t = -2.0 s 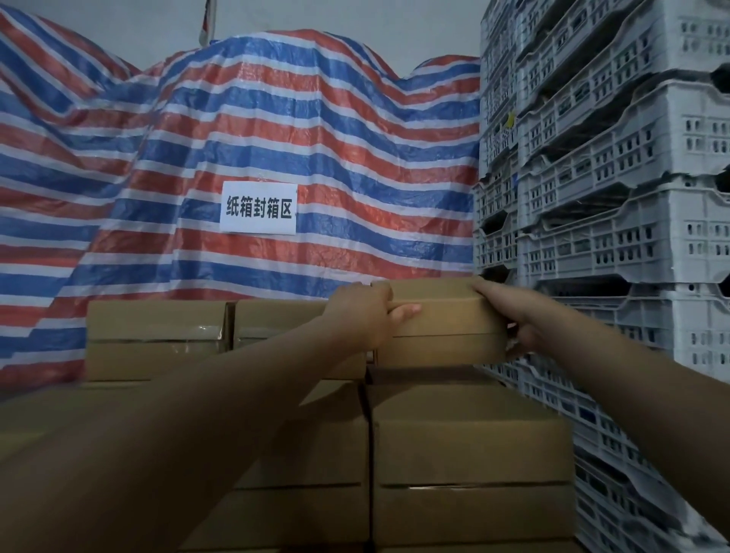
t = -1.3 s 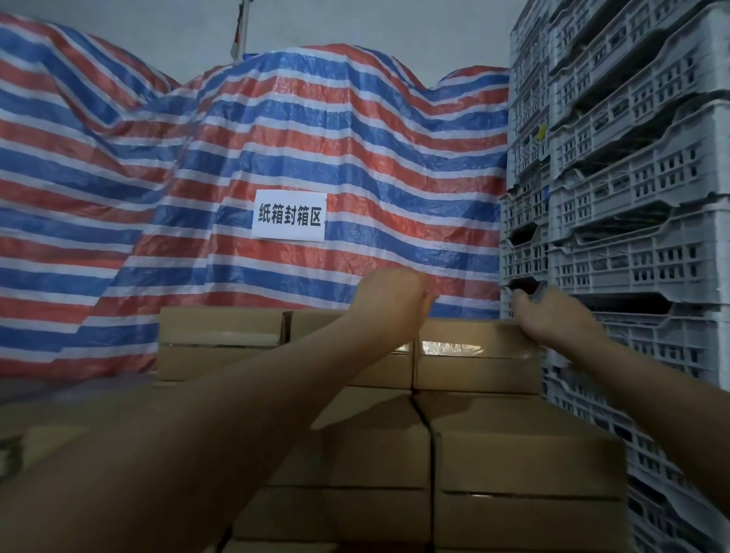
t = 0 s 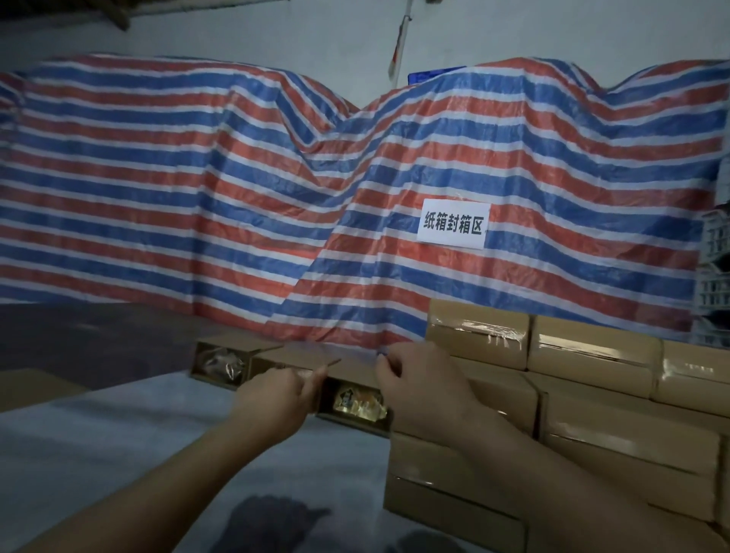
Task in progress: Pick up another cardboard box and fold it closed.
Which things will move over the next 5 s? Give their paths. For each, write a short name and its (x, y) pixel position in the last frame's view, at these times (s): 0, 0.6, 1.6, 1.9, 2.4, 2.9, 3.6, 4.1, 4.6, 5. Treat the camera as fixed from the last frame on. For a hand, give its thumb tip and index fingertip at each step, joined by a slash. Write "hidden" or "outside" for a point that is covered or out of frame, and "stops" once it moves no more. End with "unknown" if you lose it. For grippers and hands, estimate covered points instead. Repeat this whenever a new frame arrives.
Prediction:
brown cardboard box: (357, 393) (360, 391) (300, 394) (303, 414) outside outside outside outside outside outside
left hand: (323, 367)/(301, 408) (325, 377)/(332, 353) (287, 336)/(288, 345) (293, 321)/(290, 329) (525, 447)/(523, 453) (532, 433)/(519, 443) (484, 448)/(522, 473) (501, 472)/(543, 508) (490, 475)/(521, 504) (521, 493)/(511, 471)
right hand: (374, 354)/(386, 387) (347, 347)/(357, 342) (355, 362)/(351, 363) (375, 352)/(372, 350) (638, 494)/(634, 503) (634, 474)/(639, 488) outside/(664, 541) (715, 510)/(679, 550) (671, 490)/(651, 482) (682, 501)/(637, 477)

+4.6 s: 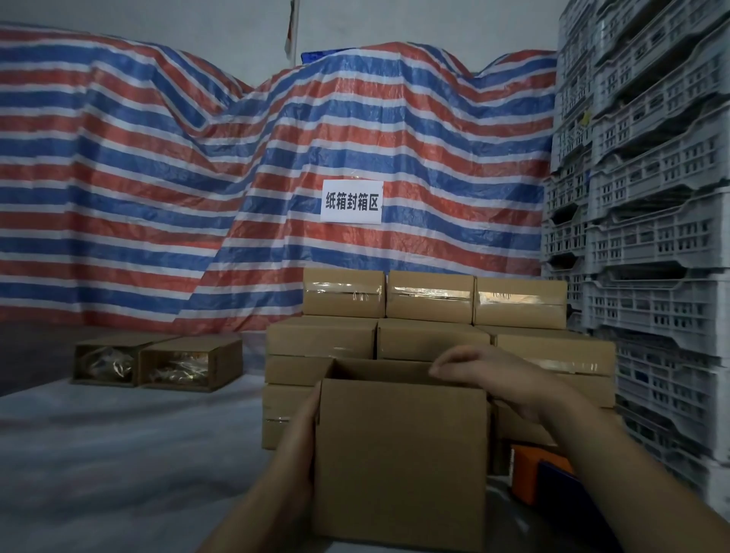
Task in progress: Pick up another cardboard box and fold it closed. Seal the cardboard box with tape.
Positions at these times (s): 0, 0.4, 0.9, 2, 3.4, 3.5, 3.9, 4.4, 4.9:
brown cardboard box: (400, 456) (400, 455) (400, 456) (400, 465) (402, 479) (402, 487) (404, 489) (400, 483) (403, 477)
orange and blue tape dispenser: (553, 488) (553, 488) (553, 488) (553, 488) (553, 488) (553, 488) (574, 499) (558, 465) (435, 356)
left hand: (326, 395)/(347, 409) (341, 400)/(341, 388) (341, 387)/(351, 373) (347, 399)/(353, 406) (422, 405)/(416, 384) (435, 424)/(420, 391) (435, 422)/(417, 390) (430, 402)/(410, 386) (345, 326)/(388, 372)
right hand: (428, 371)/(422, 370) (421, 373)/(419, 370) (464, 384)/(434, 409) (454, 392)/(430, 420) (448, 397)/(429, 395) (442, 394)/(428, 396) (518, 440)/(541, 431) (540, 427)/(591, 479) (414, 297)/(412, 326)

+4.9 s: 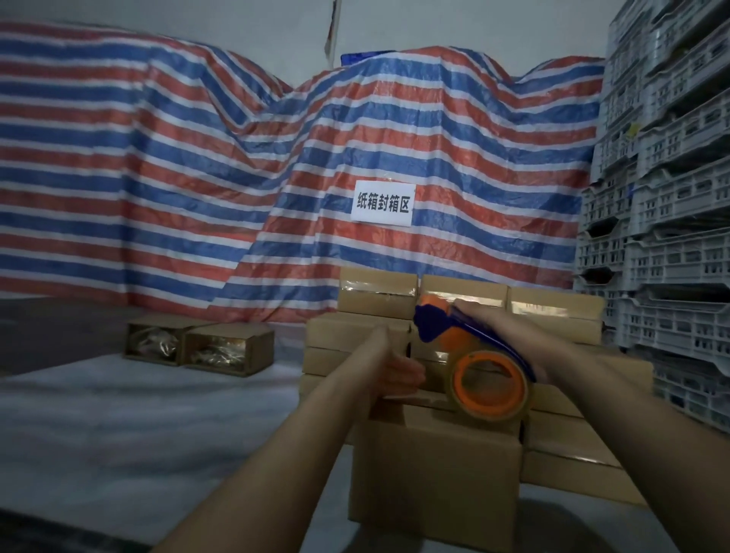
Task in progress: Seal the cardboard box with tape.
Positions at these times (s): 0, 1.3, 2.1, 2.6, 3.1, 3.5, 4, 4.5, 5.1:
orange and blue tape dispenser: (477, 359) (478, 377) (463, 383) (463, 383) (520, 382) (548, 399) (602, 409) (610, 458) (608, 493)
left hand: (386, 325)/(425, 371) (338, 362)/(341, 376) (355, 405)/(354, 423) (360, 367)/(363, 390) (375, 391)/(373, 407) (403, 363)/(388, 370) (472, 441)/(442, 409) (533, 470)/(508, 399) (529, 471)/(516, 414)
right hand: (455, 302)/(449, 330) (426, 332)/(442, 353) (404, 343)/(434, 363) (404, 344)/(429, 362) (450, 345)/(493, 364) (476, 363)/(511, 380) (525, 364)/(564, 391) (531, 399)/(571, 433) (548, 442)/(594, 439)

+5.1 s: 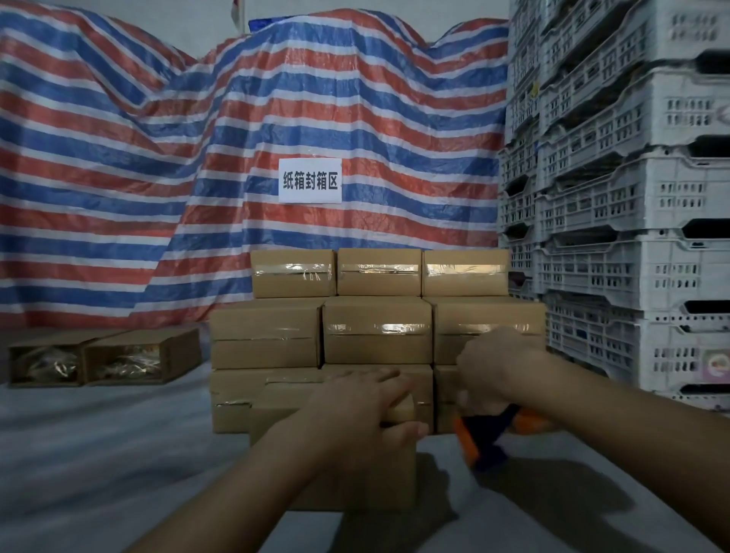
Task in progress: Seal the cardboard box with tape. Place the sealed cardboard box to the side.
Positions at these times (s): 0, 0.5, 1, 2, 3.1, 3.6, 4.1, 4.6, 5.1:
brown cardboard box: (342, 456) (345, 454) (338, 449) (339, 433) (286, 280) (292, 278) stops
brown cardboard box: (143, 356) (143, 356) (143, 356) (143, 356) (143, 356) (143, 356) (143, 356) (143, 356) (110, 358)
orange and blue tape dispenser: (496, 431) (488, 440) (514, 437) stops
left hand: (425, 426)/(418, 373) (430, 429)/(420, 374) (421, 450)/(406, 338) (284, 422)/(283, 405) (241, 239)/(252, 251) (206, 239)/(227, 258) (152, 307)/(159, 345) (108, 358)/(103, 385) (50, 380)/(46, 410)
right hand: (452, 394)/(490, 384) (464, 417)/(517, 440) (404, 343)/(379, 359) (362, 452)/(393, 385) (326, 229)/(311, 256) (335, 234)/(321, 266) (225, 333)/(233, 362) (130, 381)/(125, 405) (110, 349)/(134, 319)

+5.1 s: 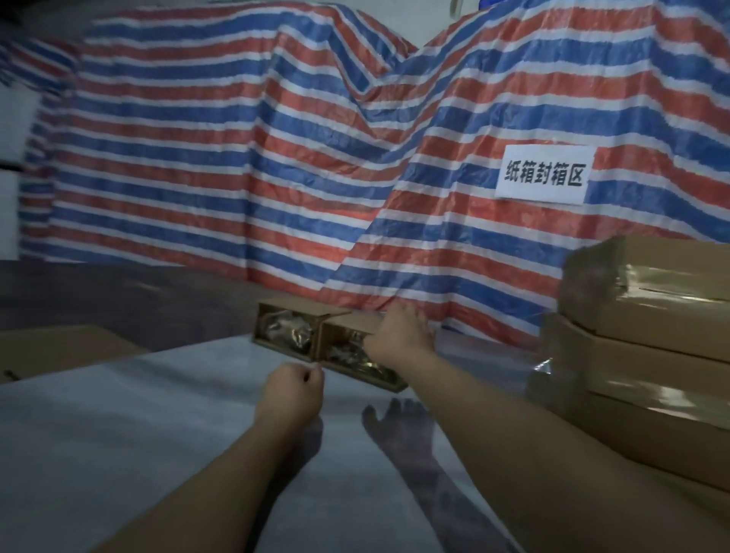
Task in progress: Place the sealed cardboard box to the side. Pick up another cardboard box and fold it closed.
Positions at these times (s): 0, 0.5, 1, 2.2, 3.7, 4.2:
brown cardboard box: (363, 348) (363, 349) (375, 365) outside hidden hidden
left hand: (315, 361)/(312, 399) (309, 377)/(312, 378) (239, 320)/(256, 336) outside outside outside
right hand: (370, 339)/(393, 306) (389, 349)/(394, 346) (424, 325)/(427, 331) outside outside unknown

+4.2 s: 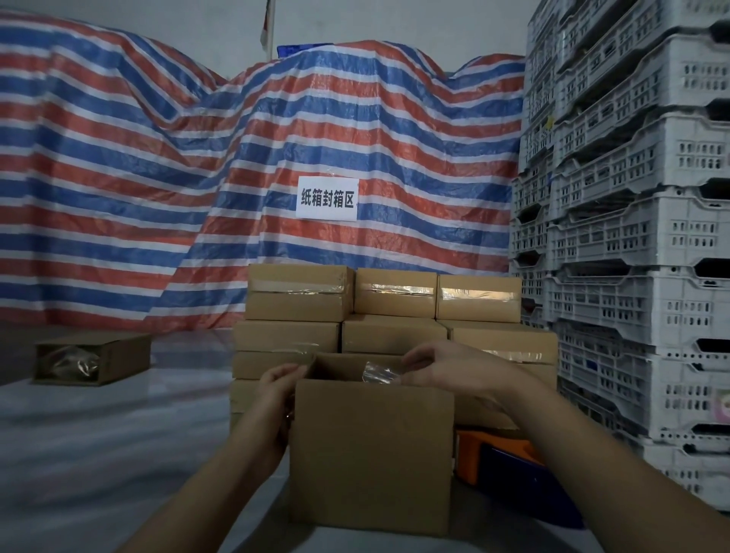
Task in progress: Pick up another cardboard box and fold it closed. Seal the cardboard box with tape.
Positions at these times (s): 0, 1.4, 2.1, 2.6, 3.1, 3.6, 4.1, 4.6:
orange and blue tape dispenser: (519, 477) (519, 477) (519, 477) (519, 477) (519, 477) (512, 476) (456, 362) (331, 357)
left hand: (310, 370)/(310, 366) (305, 363)/(327, 382) (321, 394)/(305, 348) (320, 370)/(324, 383) (397, 391)/(398, 390) (379, 379)/(386, 400) (355, 335)/(370, 367) (324, 329)/(354, 346)
right hand: (390, 377)/(395, 356) (417, 392)/(408, 394) (414, 401)/(423, 362) (414, 397)/(407, 399) (430, 382)/(420, 384) (493, 452)/(536, 481) (487, 310)/(481, 351) (387, 301)/(391, 331)

